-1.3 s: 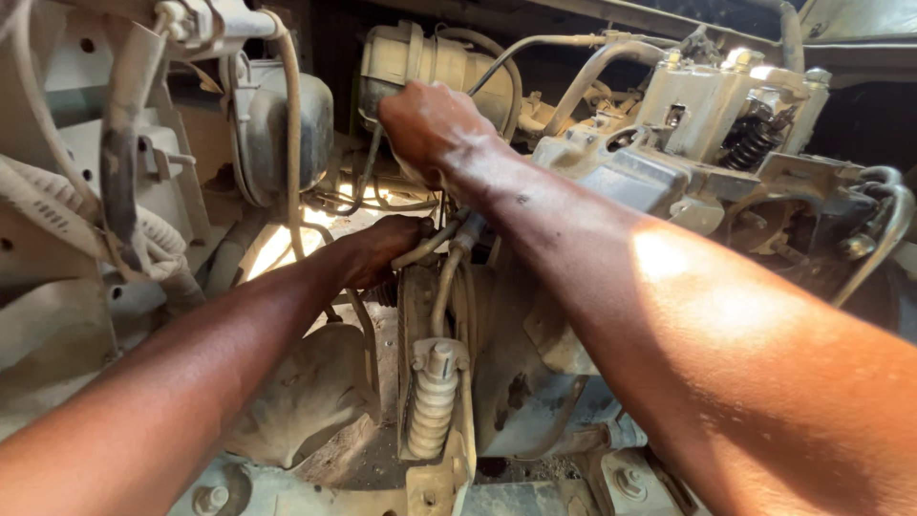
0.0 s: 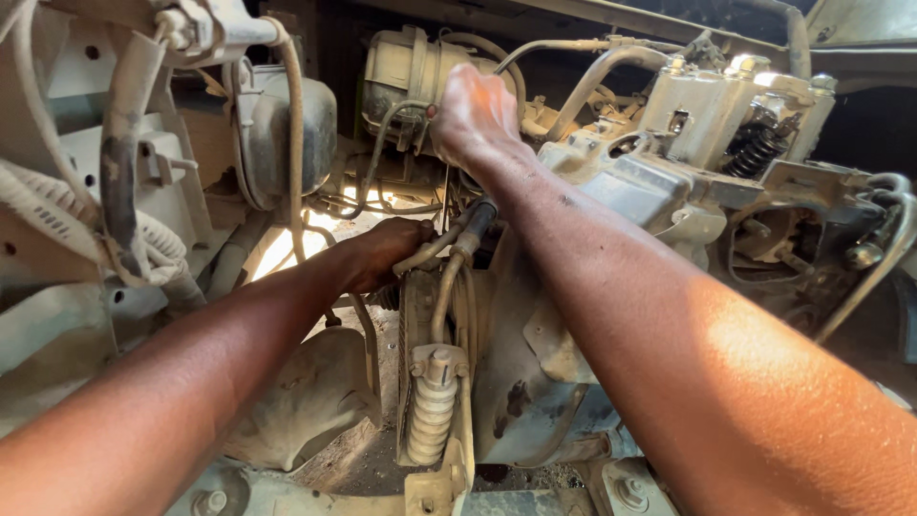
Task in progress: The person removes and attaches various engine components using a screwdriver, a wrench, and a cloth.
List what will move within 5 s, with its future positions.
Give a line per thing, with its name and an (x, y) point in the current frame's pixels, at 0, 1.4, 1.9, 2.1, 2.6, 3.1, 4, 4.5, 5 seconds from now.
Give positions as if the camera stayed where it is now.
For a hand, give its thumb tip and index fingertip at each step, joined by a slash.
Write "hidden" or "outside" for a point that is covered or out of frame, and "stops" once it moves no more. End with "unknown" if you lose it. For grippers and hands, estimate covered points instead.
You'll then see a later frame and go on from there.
left hand: (429, 230)/(436, 248) (431, 210)/(453, 234) (446, 243)/(447, 256) (445, 241)/(450, 255) (440, 240)/(447, 254) (444, 242)/(449, 256) (446, 243)/(454, 255) (453, 244)/(462, 260) (429, 230)/(431, 242)
right hand: (456, 95)/(451, 122) (458, 89)/(443, 132) (451, 111)/(463, 110) (454, 120)/(456, 123) (444, 110)/(455, 121) (437, 115)/(452, 117) (437, 116)/(450, 109) (427, 120)/(441, 106) (418, 119)/(426, 129)

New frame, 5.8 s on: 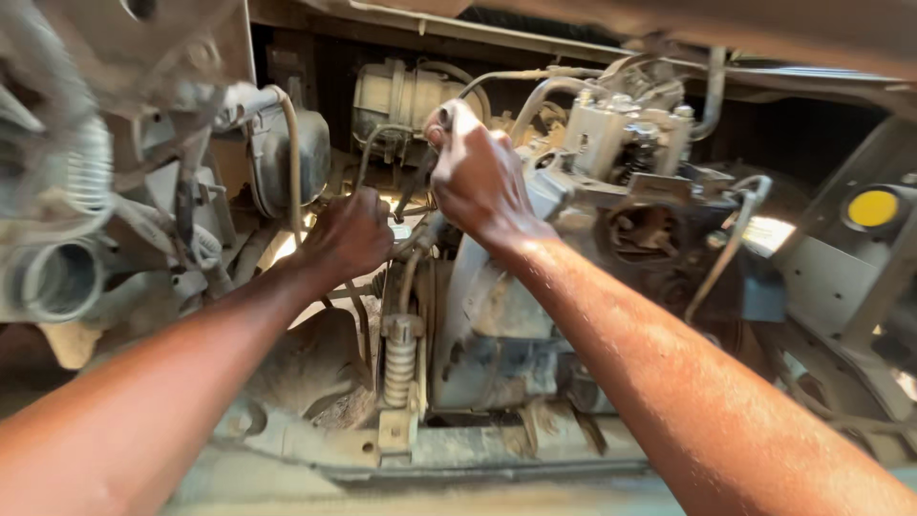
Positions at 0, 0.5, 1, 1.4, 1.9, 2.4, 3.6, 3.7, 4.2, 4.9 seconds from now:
silver ring wrench: (417, 178) (565, 215) (765, 410) (790, 491) (750, 268) (761, 346) (727, 348) (717, 379) (612, 464) (501, 394)
metal socket wrench with thin shaft: hidden (463, 255) (482, 335) (524, 302) (561, 237) (559, 233) (548, 223) (545, 226) (513, 228) (543, 223)
left hand: (385, 231)/(381, 232) (461, 263)/(454, 259) (446, 230)/(459, 240) (430, 236)/(453, 252) (496, 215)/(430, 228) (507, 236)/(490, 245) (485, 213)/(441, 210) (485, 210)/(456, 211) (496, 209)/(478, 208) (491, 219)/(487, 210)
right hand: (452, 141)/(437, 134) (641, 206)/(634, 167) (780, 240)/(746, 253) (604, 366)/(593, 350) (680, 290)/(680, 268) (706, 361)/(707, 363) (794, 198)/(696, 202) (723, 208)/(657, 214) (533, 255)/(519, 260) (485, 278)/(497, 262)

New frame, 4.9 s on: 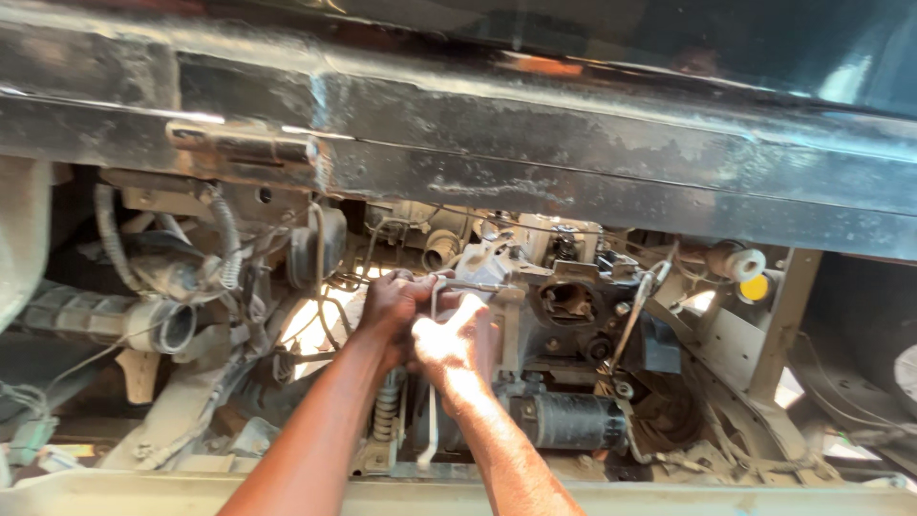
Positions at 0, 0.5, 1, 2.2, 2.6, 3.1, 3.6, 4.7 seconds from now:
silver ring wrench: (433, 380) (435, 372) (429, 354) (436, 242) (386, 303) (480, 325) (480, 244) (459, 274)
metal socket wrench with thin shaft: (467, 285) (475, 287) (485, 291) hidden (491, 290) (489, 287) (471, 284) hidden
left hand: (436, 282)/(435, 277) (438, 279)/(449, 276) (442, 291)/(430, 280) (450, 285)/(436, 284) (449, 281)/(437, 283) (459, 276)/(453, 275) (462, 261)/(448, 254) (442, 274)/(441, 259)
right hand: (425, 315)/(436, 307) (444, 303)/(415, 324) (443, 299)/(449, 309) (443, 275)/(423, 284) (428, 270)/(401, 288) (488, 327)/(475, 349) (492, 293)/(494, 267) (473, 290)/(485, 275)

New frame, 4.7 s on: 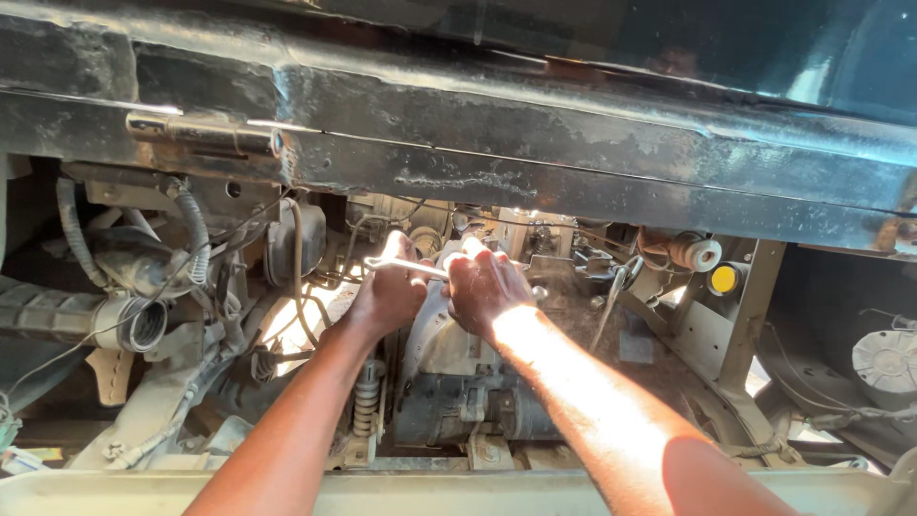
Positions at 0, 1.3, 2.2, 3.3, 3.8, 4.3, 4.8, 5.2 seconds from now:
left hand: (418, 271)/(417, 256) (431, 271)/(421, 245) (429, 269)/(415, 258) (424, 268)/(412, 252) (433, 282)/(414, 261) (429, 273)/(414, 263) (436, 280)/(417, 261) (424, 274)/(416, 257)

